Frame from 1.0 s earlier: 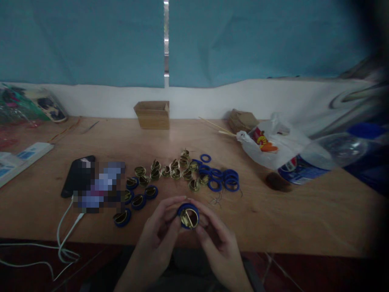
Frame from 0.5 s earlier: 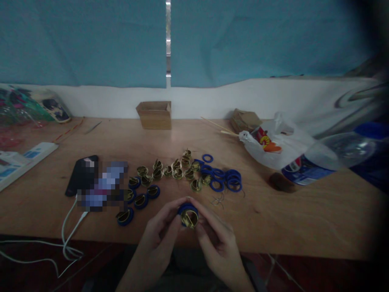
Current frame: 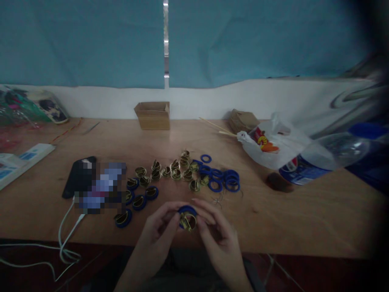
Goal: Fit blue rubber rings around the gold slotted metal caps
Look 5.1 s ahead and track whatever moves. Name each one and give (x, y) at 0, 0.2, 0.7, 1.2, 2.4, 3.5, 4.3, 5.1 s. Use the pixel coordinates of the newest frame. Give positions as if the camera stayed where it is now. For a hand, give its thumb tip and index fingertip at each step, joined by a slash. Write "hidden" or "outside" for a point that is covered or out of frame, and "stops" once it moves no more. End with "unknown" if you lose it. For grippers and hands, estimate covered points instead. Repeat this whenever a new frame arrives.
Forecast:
gold slotted cap with blue ring: (187, 218) (184, 217) (178, 209) (178, 208) (178, 221) (180, 216) (184, 218) (187, 223)
thin wire spring clip: hidden hidden hidden (217, 203) (198, 219) (206, 208) (194, 214) hidden
left hand: (182, 213)/(189, 205) (181, 210)/(186, 202) (180, 215)/(178, 196) (180, 214)/(177, 194) (191, 209)/(195, 216) (186, 226)/(181, 195) (186, 225)/(187, 201) (181, 226)/(192, 206)
right hand: (198, 217)/(194, 203) (193, 216)/(190, 200) (215, 200)/(221, 199) (214, 199)/(219, 201) (204, 217)/(209, 225) (208, 211)/(208, 217) (195, 209)/(195, 221) (193, 221)/(198, 226)

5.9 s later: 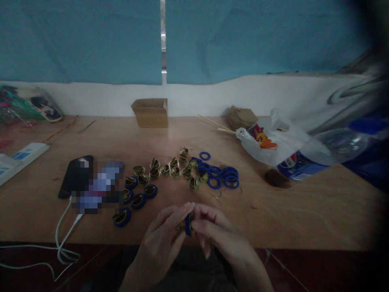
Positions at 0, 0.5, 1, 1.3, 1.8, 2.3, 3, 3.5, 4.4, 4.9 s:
gold slotted cap with blue ring: (187, 225) (189, 222) (185, 217) (186, 216) (179, 214) (150, 209) stops
gold slotted metal cap: (193, 184) (193, 184) (193, 184) (193, 184) (193, 184) (193, 184) (197, 184) (182, 205) (189, 210) (192, 217)
blue rubber ring: (214, 182) (214, 182) (214, 182) (214, 182) (214, 182) (214, 182) (216, 183) (207, 207) (189, 209) (192, 215)
left hand: (180, 226)/(190, 207) (193, 231)/(188, 202) (189, 222)/(183, 204) (193, 228)/(183, 206) (176, 222)/(181, 205) (146, 213)/(152, 198) (196, 186)/(195, 182) (190, 211)/(181, 198) (183, 208)/(183, 195) (183, 212)/(185, 198)
right hand: (190, 221)/(196, 226) (194, 210)/(197, 222) (188, 203)/(193, 220) (193, 205)/(193, 207) (186, 226)/(187, 229) (227, 206)/(222, 206) (217, 188)/(213, 189) (217, 204)/(210, 206) (199, 203)/(192, 202) (200, 219)/(187, 207)

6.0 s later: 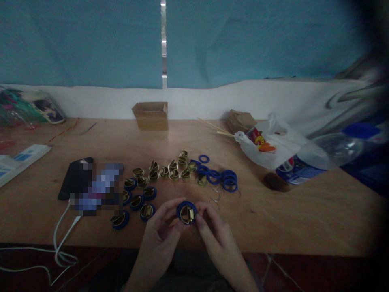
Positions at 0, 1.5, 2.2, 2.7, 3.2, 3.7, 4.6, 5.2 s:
gold slotted metal cap: (187, 215) (190, 227) (182, 213) (180, 213) (179, 212) (181, 216) (181, 225) (181, 229)
blue rubber ring: (187, 213) (189, 223) (183, 216) (180, 214) (178, 213) (178, 217) (182, 225) (183, 230)
thin wire spring clip: hidden hidden hidden hidden (211, 204) (204, 212) (194, 229) (190, 227)
left hand: (187, 218)/(186, 202) (185, 215)/(189, 215) (182, 216)/(186, 206) (186, 220)/(180, 203) (184, 221)/(179, 204) (186, 228)/(176, 204) (187, 242)/(182, 213) (191, 249)/(185, 217)
right hand: (196, 213)/(191, 216) (196, 216)/(189, 225) (190, 223)/(184, 222) (212, 199)/(221, 206) (209, 204)/(217, 208) (205, 209)/(210, 219) (200, 225)/(197, 229) (191, 235)/(197, 237)

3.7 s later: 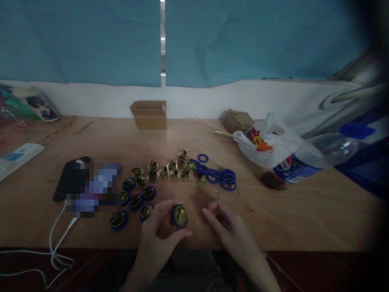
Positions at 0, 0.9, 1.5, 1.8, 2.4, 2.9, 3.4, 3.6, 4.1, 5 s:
gold slotted metal cap: (181, 216) (180, 225) (181, 230) (181, 232) (176, 252) (181, 249) (180, 236) (181, 238) (181, 240) (176, 242)
blue rubber ring: (177, 217) (180, 225) (182, 231) (183, 236) hidden (175, 253) (175, 238) (177, 239) (175, 241) (181, 243)
thin wire spring clip: (204, 211) (195, 229) (191, 226) hidden hidden hidden (192, 234) (194, 236) (190, 232) hidden
left hand: (186, 228)/(176, 204) (187, 242)/(183, 213) (191, 249)/(185, 217) (193, 256)/(187, 215) (185, 258)/(179, 239) (182, 253)/(184, 243) (186, 257)/(182, 228) (188, 257)/(185, 230) (189, 260)/(183, 233) (185, 273)/(182, 225)
right hand: (205, 208)/(210, 218) (201, 225)/(198, 228) (192, 235)/(198, 236) (189, 239)/(198, 241) (193, 242)/(186, 262) (192, 250)/(187, 263) (198, 237)/(202, 242) (199, 232)/(205, 239) (193, 231)/(199, 232) (182, 239)/(181, 238)

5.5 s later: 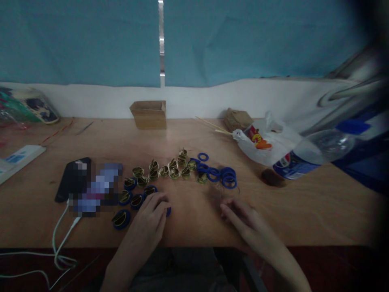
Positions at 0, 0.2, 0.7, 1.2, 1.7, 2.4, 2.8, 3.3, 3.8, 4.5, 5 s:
gold slotted metal cap: (202, 178) (202, 178) (203, 178) (221, 209) (216, 226) (188, 210) (191, 214) (197, 215) (195, 216) (195, 219) (196, 220)
blue rubber ring: (202, 167) (202, 167) (208, 169) (220, 177) (223, 178) (215, 205) (208, 216) (198, 215) (195, 214) (195, 216) (196, 218)
left hand: (162, 209)/(172, 209) (162, 206)/(170, 203) (205, 180)/(201, 176) (199, 193)/(198, 193) (221, 228)/(219, 219) (185, 201)/(191, 200) (194, 221)/(183, 190) (195, 220)/(184, 190) (188, 220)/(184, 189) (186, 214)/(183, 195) (185, 215)/(187, 202)
right hand: (223, 204)/(222, 210) (231, 193)/(229, 195) (210, 174)/(206, 174) (219, 178)/(218, 179) (223, 183)/(225, 179) (217, 199)/(212, 198) (211, 208)/(204, 203) (203, 214)/(199, 206) (200, 213)/(194, 205) (203, 215)/(195, 205) (203, 214)/(197, 208)

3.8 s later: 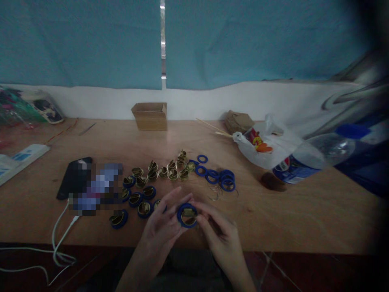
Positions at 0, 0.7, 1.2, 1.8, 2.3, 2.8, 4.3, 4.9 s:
gold slotted metal cap: (188, 217) (189, 220) (189, 221) (190, 215) (189, 214) (188, 214) (178, 210) (176, 211)
blue rubber ring: (187, 215) (189, 217) (189, 220) (190, 214) (187, 213) (187, 213) (178, 212) (176, 212)
left hand: (183, 221)/(180, 190) (181, 215)/(180, 196) (181, 217)/(184, 203) (188, 221)/(187, 199) (185, 219)/(186, 201) (186, 219)/(187, 200) (184, 219)/(180, 202) (181, 219)/(179, 203)
right hand: (197, 215)/(190, 207) (199, 217)/(192, 206) (199, 216)/(193, 210) (199, 212)/(195, 201) (199, 214)/(195, 202) (198, 216)/(196, 203) (211, 191)/(220, 195) (212, 192)/(217, 193)

